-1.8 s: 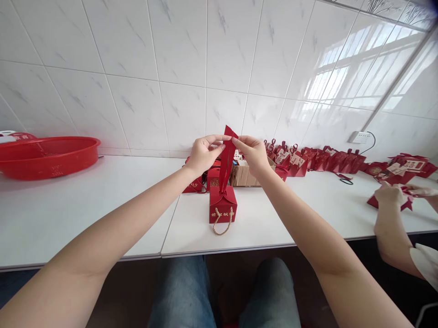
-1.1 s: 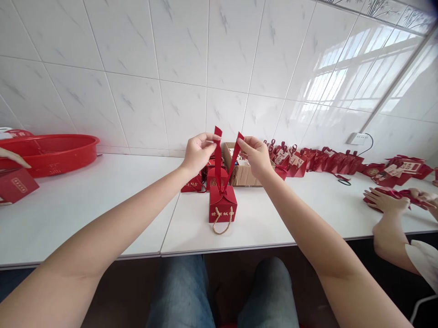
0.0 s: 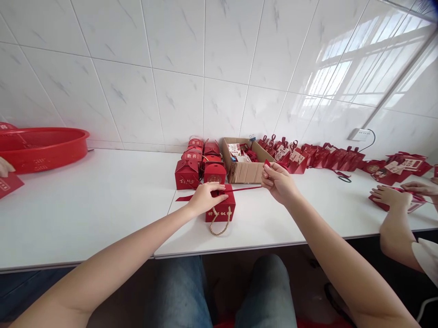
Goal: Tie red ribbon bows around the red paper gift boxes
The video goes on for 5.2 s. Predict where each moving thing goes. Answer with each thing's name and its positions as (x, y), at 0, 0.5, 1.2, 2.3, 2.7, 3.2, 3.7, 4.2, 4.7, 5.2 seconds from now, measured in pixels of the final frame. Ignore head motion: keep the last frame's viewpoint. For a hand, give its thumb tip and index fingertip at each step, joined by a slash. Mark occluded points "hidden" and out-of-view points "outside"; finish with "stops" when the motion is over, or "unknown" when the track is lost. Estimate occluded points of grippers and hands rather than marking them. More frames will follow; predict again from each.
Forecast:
red gift box with rope handle: (220, 206) (221, 206) (221, 203) (211, 207) (209, 207) (210, 207) stops
red satin ribbon: (231, 190) (230, 193) (235, 190) (220, 193) (218, 194) (220, 193) (215, 192) (218, 171) (217, 165) (219, 192)
left hand: (228, 196)/(227, 189) (228, 196)/(227, 190) (212, 186)/(210, 183) (203, 190)/(195, 198) (198, 191)/(184, 201) (199, 193)/(183, 201) (186, 166)/(184, 173) (210, 137)/(216, 140) (212, 149)/(221, 145) (204, 191)/(204, 184)
right hand: (263, 165)/(270, 171) (265, 173)/(272, 177) (280, 171)/(282, 177) (263, 174)/(265, 180) (258, 175)/(260, 181) (264, 178)/(268, 182) (272, 157)/(274, 160) (231, 127)/(232, 133) (227, 125)/(230, 131) (248, 158)/(254, 165)

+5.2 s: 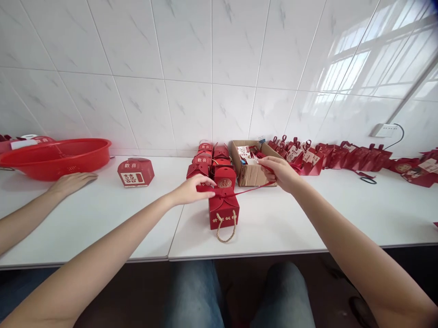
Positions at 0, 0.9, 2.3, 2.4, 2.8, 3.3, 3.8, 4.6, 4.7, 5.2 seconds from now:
red gift box with rope handle: (224, 210) (228, 196) (231, 198) (231, 197) (231, 195) (231, 195) (231, 195) (231, 192) (231, 192) (229, 189)
left hand: (214, 193)/(214, 186) (224, 194)/(221, 194) unknown
right hand: (258, 160)/(265, 167) (233, 206)/(229, 193) (235, 207)/(232, 193) (236, 207)/(233, 193) (239, 198)/(254, 193) (244, 196)/(250, 196) (247, 198)/(251, 195) (255, 188)/(246, 194) (254, 189)/(246, 193) (256, 193)/(246, 197)

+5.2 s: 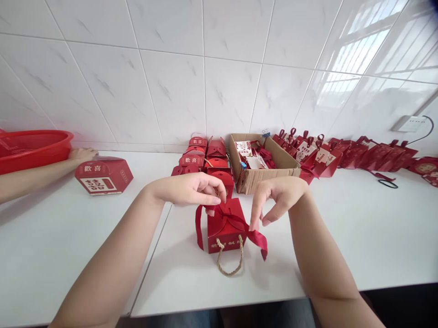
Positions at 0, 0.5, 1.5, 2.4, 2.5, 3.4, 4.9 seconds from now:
red satin ribbon: (228, 217) (227, 219) (227, 221) (228, 178) (229, 177) (230, 162) (227, 210)
left hand: (220, 205)/(223, 205) (216, 204)/(226, 205) (209, 193)/(213, 193) (221, 166)/(218, 158) (221, 162)/(214, 157) (226, 166)/(224, 133) (217, 213)/(215, 211)
right hand: (267, 228)/(251, 232) (268, 261)/(231, 248) (241, 224)/(239, 222) (240, 156)/(242, 160) (241, 153)/(243, 157) (243, 156)/(239, 157) (237, 215)/(235, 208)

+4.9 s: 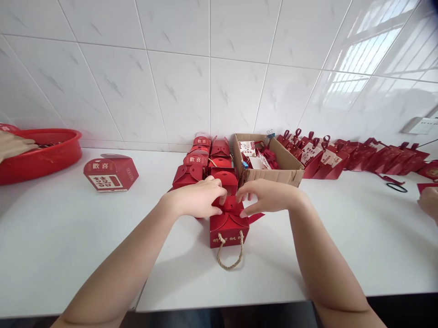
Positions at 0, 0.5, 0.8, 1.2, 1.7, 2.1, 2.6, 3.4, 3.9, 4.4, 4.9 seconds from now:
red satin ribbon: (231, 209) (230, 208) (230, 208) (227, 207) (225, 207) (226, 206) (227, 207) (227, 210) (230, 208) (225, 209) (221, 208)
left hand: (221, 212)/(219, 210) (226, 200)/(224, 207) (223, 205)/(220, 208) (218, 215)/(217, 212) (210, 214)/(210, 208) (211, 215)/(210, 211) (211, 213)/(209, 210) (220, 213)/(212, 214) (236, 193)/(227, 201) (228, 195)/(224, 197) (201, 214)/(203, 212)
right hand: (241, 215)/(239, 207) (234, 215)/(244, 215) (235, 216)/(247, 214) (234, 218)/(243, 214) (233, 219)/(244, 214) (235, 218)/(244, 214) (240, 220)/(248, 213) (243, 195)/(243, 187) (237, 200)/(239, 191) (228, 207)/(229, 208) (225, 209)/(223, 211)

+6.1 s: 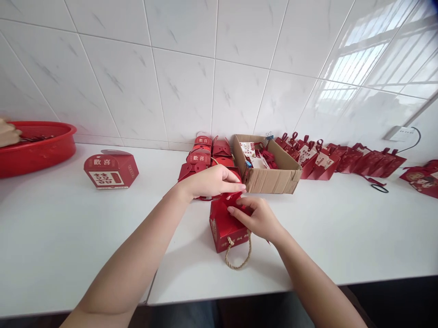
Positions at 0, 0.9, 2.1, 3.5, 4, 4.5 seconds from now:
left hand: (248, 190)/(241, 197) (233, 201)/(232, 203) (233, 201)/(231, 204) (228, 205)/(231, 202) (227, 204)/(223, 201) (230, 211)/(231, 209)
right hand: (231, 208)/(238, 220) (233, 207)/(233, 218) (232, 207)/(230, 208) (232, 202)/(230, 211) (232, 201)/(231, 213) (235, 207)/(228, 216)

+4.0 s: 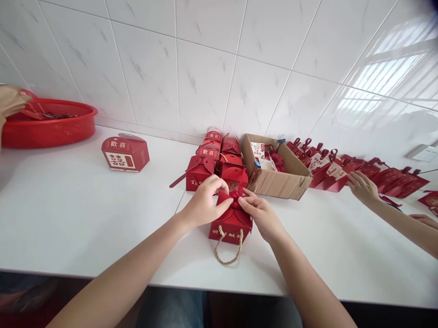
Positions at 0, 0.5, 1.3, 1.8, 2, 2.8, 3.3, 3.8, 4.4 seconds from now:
red gift box with rope handle: (231, 222) (228, 225) (223, 229) stops
red satin ribbon: (234, 198) (241, 200) (238, 210) (241, 212) (241, 214) (236, 216) (238, 212) stops
left hand: (233, 199)/(229, 196) (236, 207)/(236, 205) (235, 204)/(229, 208) (233, 203)/(228, 207) (232, 204)/(227, 207) (230, 200)/(230, 196) (229, 197)/(229, 196) (231, 204)/(229, 208) (235, 206)/(229, 210)
right hand: (238, 197)/(235, 209) (242, 203)/(232, 211) (232, 228)/(234, 209) (258, 227)/(255, 214) (267, 251)/(263, 256) (246, 209)/(230, 211) (249, 211)/(231, 217) (243, 212)/(243, 207) (244, 205)/(240, 199)

